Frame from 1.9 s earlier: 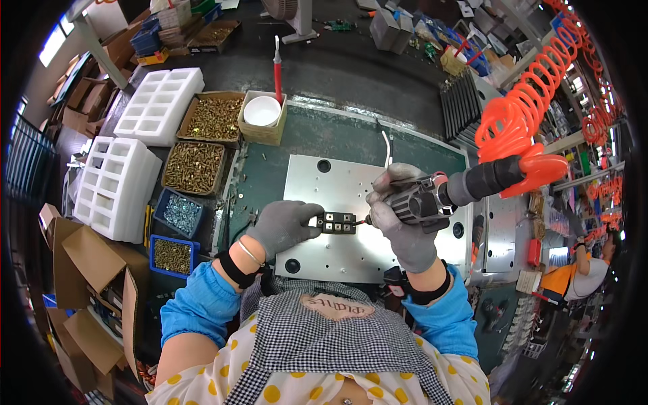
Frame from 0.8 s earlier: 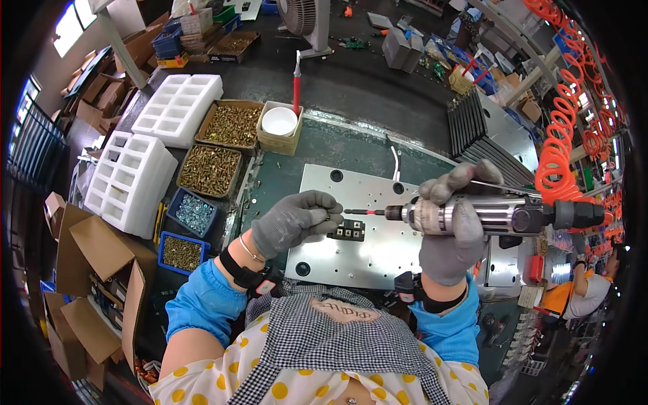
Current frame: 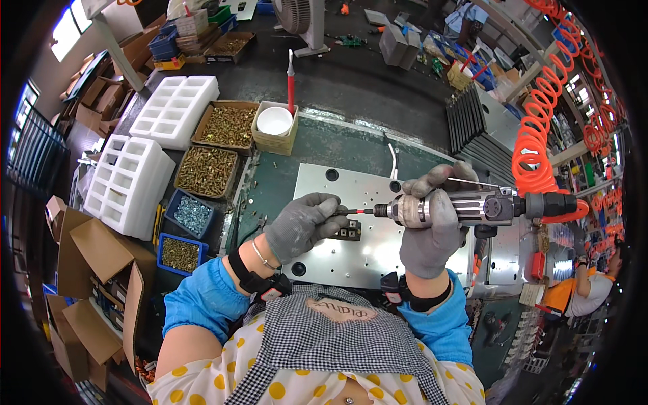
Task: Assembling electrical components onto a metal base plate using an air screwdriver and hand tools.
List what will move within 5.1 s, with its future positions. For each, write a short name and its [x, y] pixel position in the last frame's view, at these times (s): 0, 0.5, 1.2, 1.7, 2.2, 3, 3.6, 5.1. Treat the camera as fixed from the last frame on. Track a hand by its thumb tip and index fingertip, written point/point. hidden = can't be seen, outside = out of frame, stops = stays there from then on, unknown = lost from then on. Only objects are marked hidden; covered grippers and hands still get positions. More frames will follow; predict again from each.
air screwdriver with orange coiled hose: [471, 208] [419, 199] [367, 204] [374, 197] [373, 190] [364, 198] [364, 188] [370, 188]
small brass screw: [342, 212] hidden hidden hidden hidden [330, 227] hidden hidden
left hand: [333, 200]/[339, 207] [319, 240]/[325, 211] [327, 236]/[332, 219] [324, 236]/[327, 220] [324, 237]/[328, 218] [316, 238]/[328, 214] [316, 235]/[324, 220] [317, 230]/[328, 212]
right hand: [435, 199]/[460, 163] [363, 204]/[384, 160] [313, 226]/[320, 182] [323, 223]/[327, 182] [328, 216]/[328, 182] [335, 244]/[329, 181] [326, 214]/[328, 182] [328, 196]/[339, 178]

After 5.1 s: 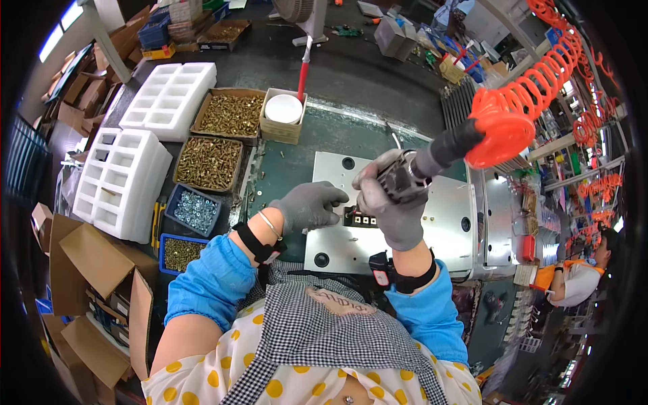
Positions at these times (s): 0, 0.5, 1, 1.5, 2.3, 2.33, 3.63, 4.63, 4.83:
right hand: [362, 184]/[375, 166] [357, 194]/[360, 166] [358, 195]/[370, 166] [360, 181]/[371, 159] [360, 179]/[374, 156] [360, 179]/[375, 156] [359, 184]/[374, 159] [353, 184]/[367, 162] [362, 180]/[378, 156]

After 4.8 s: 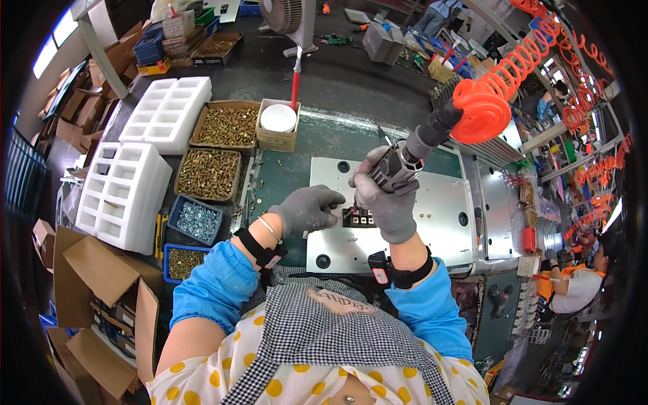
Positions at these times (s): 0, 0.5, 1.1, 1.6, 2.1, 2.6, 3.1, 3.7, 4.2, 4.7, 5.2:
air screwdriver with orange coiled hose: [396, 168] [395, 166] [505, 194] [490, 212] [464, 209] [446, 194] [458, 211] [464, 203] [454, 200] [470, 208] [468, 207]
left hand: [332, 221]/[339, 203] [331, 221]/[339, 202] [332, 222]/[340, 206] [335, 203]/[334, 201] [327, 205]/[328, 199] [326, 205]/[327, 198] [334, 217]/[336, 206] [344, 219]/[344, 215] [338, 219]/[336, 215] [342, 217]/[344, 212] [359, 224]/[357, 220]
right hand: [356, 179]/[370, 155] [354, 179]/[365, 156] [500, 189]/[526, 141] [475, 207]/[499, 172] [464, 194]/[475, 182] [427, 195]/[437, 186] [453, 196]/[464, 179] [453, 193]/[473, 170] [440, 191]/[461, 173] [483, 193]/[486, 185] [486, 192]/[487, 187]

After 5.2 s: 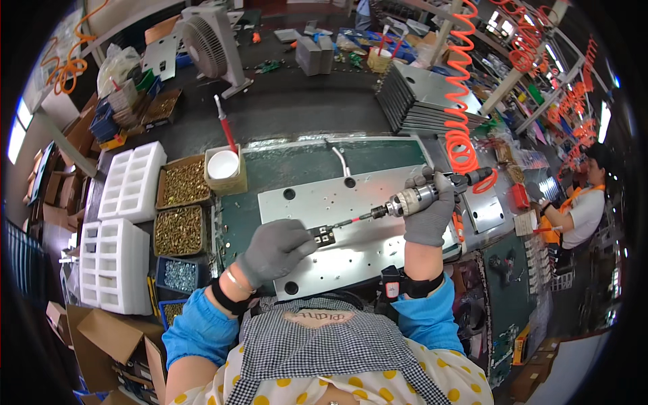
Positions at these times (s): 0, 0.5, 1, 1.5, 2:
air screwdriver with orange coiled hose: [423, 195] [384, 191] [383, 202] [394, 198] [397, 193]
left hand: [310, 247]/[309, 243] [317, 247]/[316, 239] [285, 251]/[287, 245] [279, 268]/[274, 260] [264, 335]/[258, 327]
right hand: [438, 175]/[439, 168] [391, 190]/[393, 166] [391, 221]/[389, 196] [403, 224]/[406, 203] [401, 235]/[401, 216]

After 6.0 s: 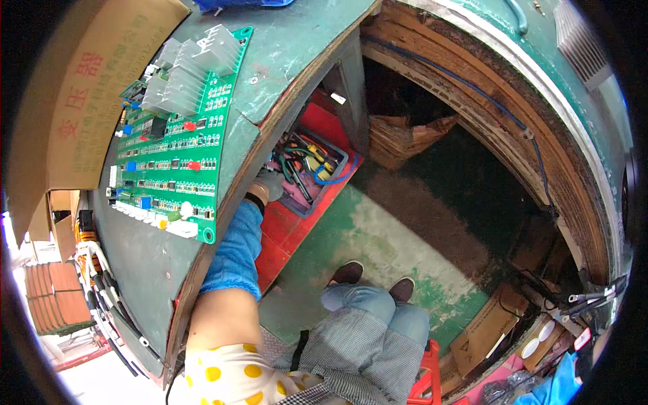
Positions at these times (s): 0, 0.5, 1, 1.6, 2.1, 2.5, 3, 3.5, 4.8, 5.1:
left hand: [277, 189]/[277, 185] [280, 206]/[280, 198] [324, 199]/[327, 200] unknown

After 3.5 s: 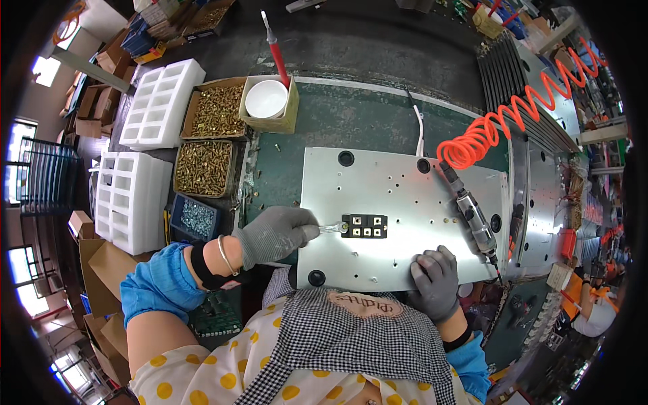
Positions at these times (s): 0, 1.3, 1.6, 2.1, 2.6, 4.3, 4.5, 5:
small silver wrench: [324, 230] [327, 210] [332, 201] [332, 207] [333, 206] [339, 193] [334, 207] [325, 234]
metal base plate with holes: [399, 222] [403, 216] [407, 212] [405, 213] [405, 216] [405, 217] [404, 222] [400, 227]
small brass screw: [344, 227] [348, 213] [351, 204] [349, 210] [350, 209] [353, 209] [351, 219] [345, 234]
left hand: [316, 232]/[310, 234] [309, 208]/[339, 183] [318, 198]/[346, 176] [319, 200]/[341, 181] [320, 197]/[338, 178] [326, 177]/[327, 173] [320, 200]/[322, 190] [327, 240]/[316, 221]
right hand: [414, 283]/[415, 265] [411, 278]/[406, 266] [410, 276]/[406, 264] [410, 276]/[408, 266] [477, 275]/[470, 264] [481, 257]/[479, 250] stops

